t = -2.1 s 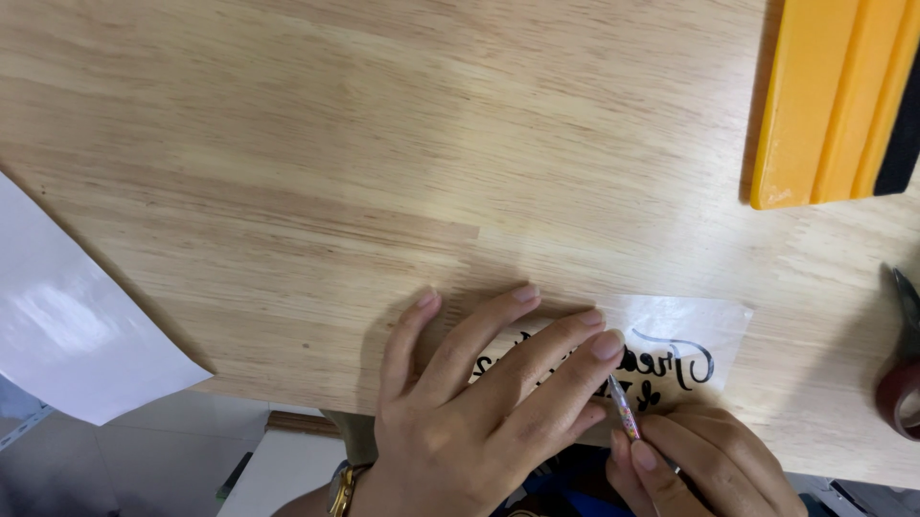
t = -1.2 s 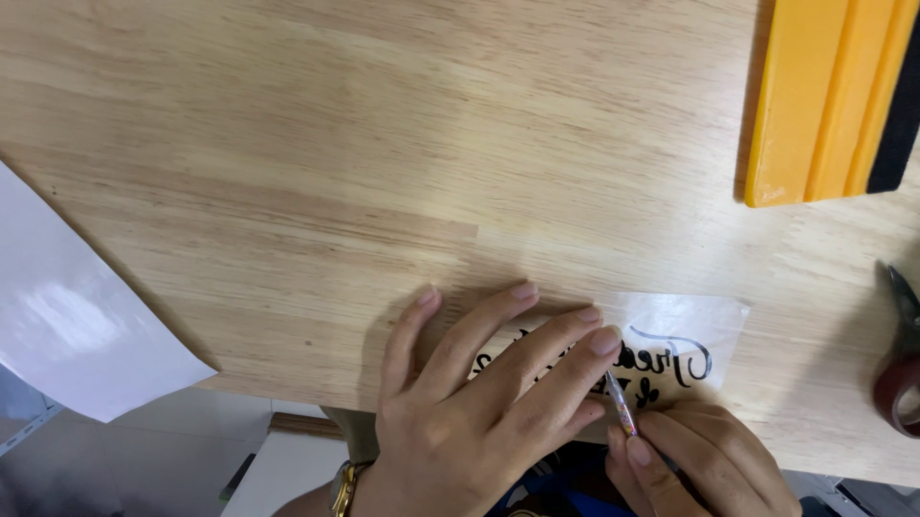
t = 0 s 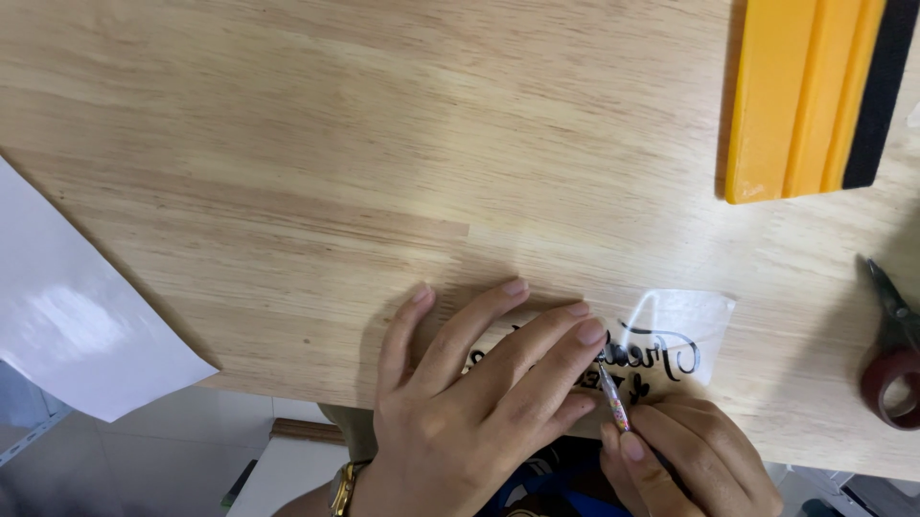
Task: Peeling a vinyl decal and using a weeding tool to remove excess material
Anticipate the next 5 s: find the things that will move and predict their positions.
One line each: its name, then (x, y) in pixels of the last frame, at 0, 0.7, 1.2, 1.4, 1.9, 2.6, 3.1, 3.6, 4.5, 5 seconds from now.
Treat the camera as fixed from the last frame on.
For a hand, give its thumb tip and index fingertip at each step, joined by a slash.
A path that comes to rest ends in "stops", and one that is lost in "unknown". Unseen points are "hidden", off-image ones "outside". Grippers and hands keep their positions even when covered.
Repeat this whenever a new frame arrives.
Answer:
colorful patterned weeding pen: (637, 461) (652, 480) (655, 492) (656, 493) (662, 493) (682, 504) (682, 501) (690, 506) outside (710, 502)
left hand: (602, 395)/(594, 327) (612, 399)/(593, 327) (625, 403)/(615, 358) (628, 403)/(619, 368) (625, 398)/(614, 368) (626, 405)/(618, 362) (617, 395)/(616, 357) (623, 399)/(615, 365) (614, 401)/(605, 326) (613, 407)/(600, 318)
right hand: (606, 431)/(621, 437) (607, 433)/(633, 443) (609, 419)/(632, 435) (609, 416)/(633, 434) (609, 420)/(640, 440) (617, 439)/(653, 449) (616, 430)/(647, 439) (621, 431)/(659, 446) (667, 482)/(712, 494) (642, 448)/(675, 452)

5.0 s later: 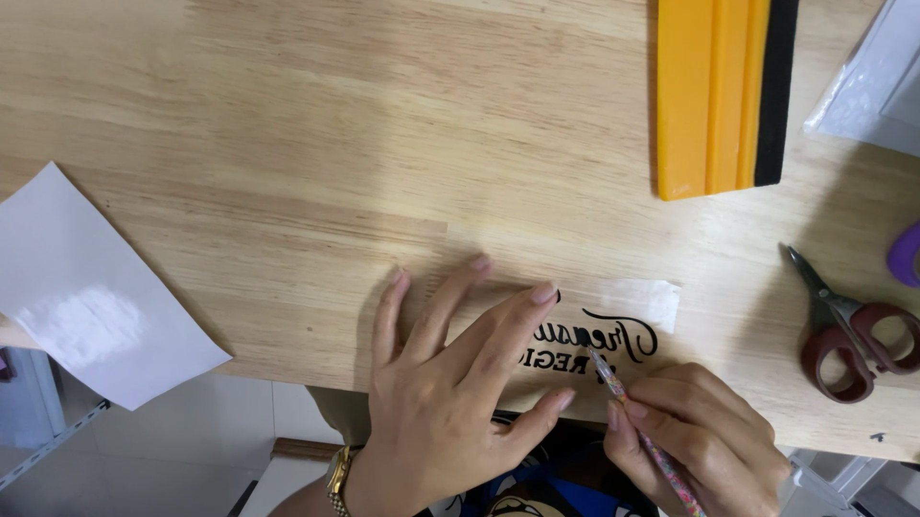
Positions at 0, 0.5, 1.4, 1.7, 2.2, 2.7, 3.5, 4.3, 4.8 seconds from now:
left hand: (571, 375)/(552, 293) (585, 367)/(551, 292) (590, 371)/(575, 300) (590, 370)/(574, 299) (590, 370)/(572, 299) (591, 373)/(575, 300) (597, 380)/(595, 335) (593, 384)/(604, 338) (598, 384)/(595, 338)

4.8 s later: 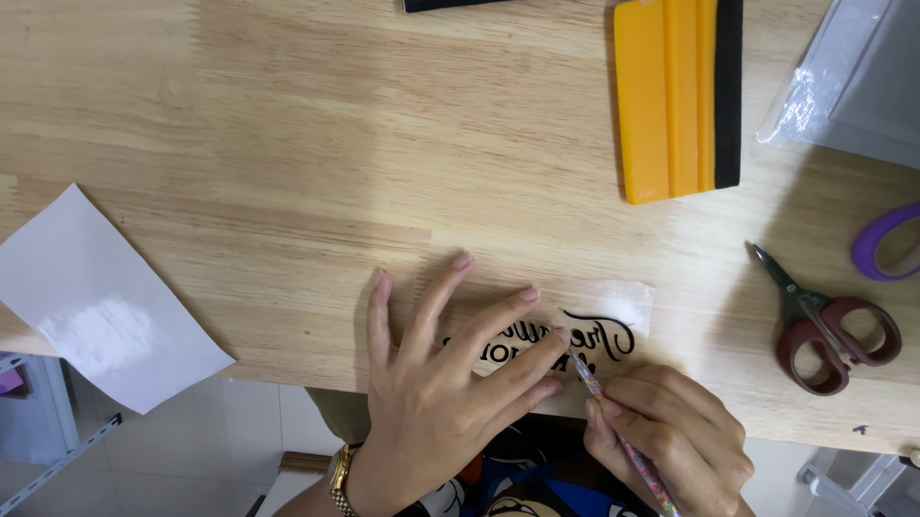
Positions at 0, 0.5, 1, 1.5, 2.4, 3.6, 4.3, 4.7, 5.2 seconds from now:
colorful patterned weeding pen: (634, 452) (635, 453) (635, 454) (639, 454) (646, 459) (651, 458) (647, 456) (648, 454) (658, 452)
right hand: (579, 406)/(602, 411) (581, 405)/(604, 411) (583, 403)/(607, 413) (584, 404)/(613, 413) (591, 408)/(614, 418) (596, 407)/(619, 416) (593, 406)/(619, 419) (593, 406)/(616, 417) (604, 408)/(627, 414)

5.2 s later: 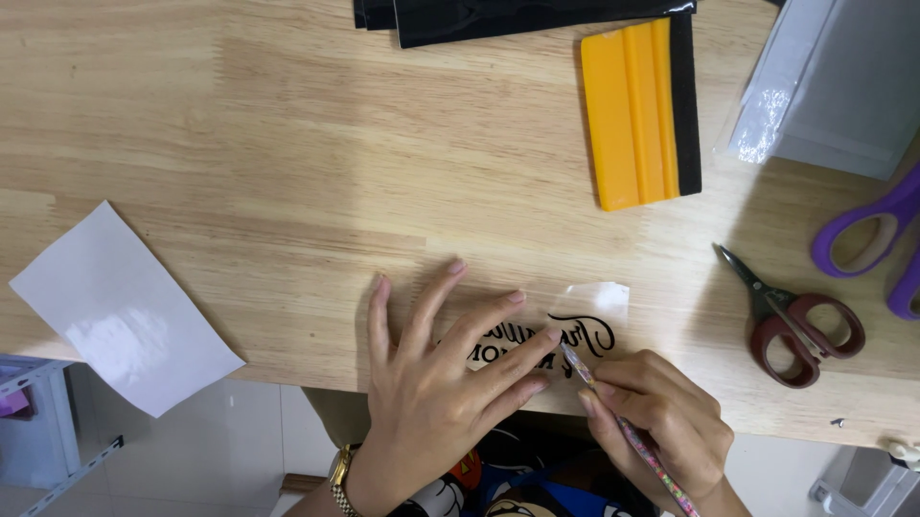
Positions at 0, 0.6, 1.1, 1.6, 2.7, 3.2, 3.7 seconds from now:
colorful patterned weeding pen: (631, 434) (645, 458) (638, 456) (646, 448) (641, 458) (662, 454) (733, 480)
left hand: (552, 378)/(559, 331) (558, 392)/(556, 327) (558, 390)/(556, 340) (557, 391)/(559, 338) (559, 390)/(553, 342) (560, 395)/(561, 341) (564, 400)/(538, 320)
right hand: (582, 396)/(603, 401) (586, 402)/(606, 416) (576, 400)/(594, 410) (585, 398)/(605, 405) (574, 398)/(594, 409) (588, 397)/(612, 404) (660, 424)/(685, 430)

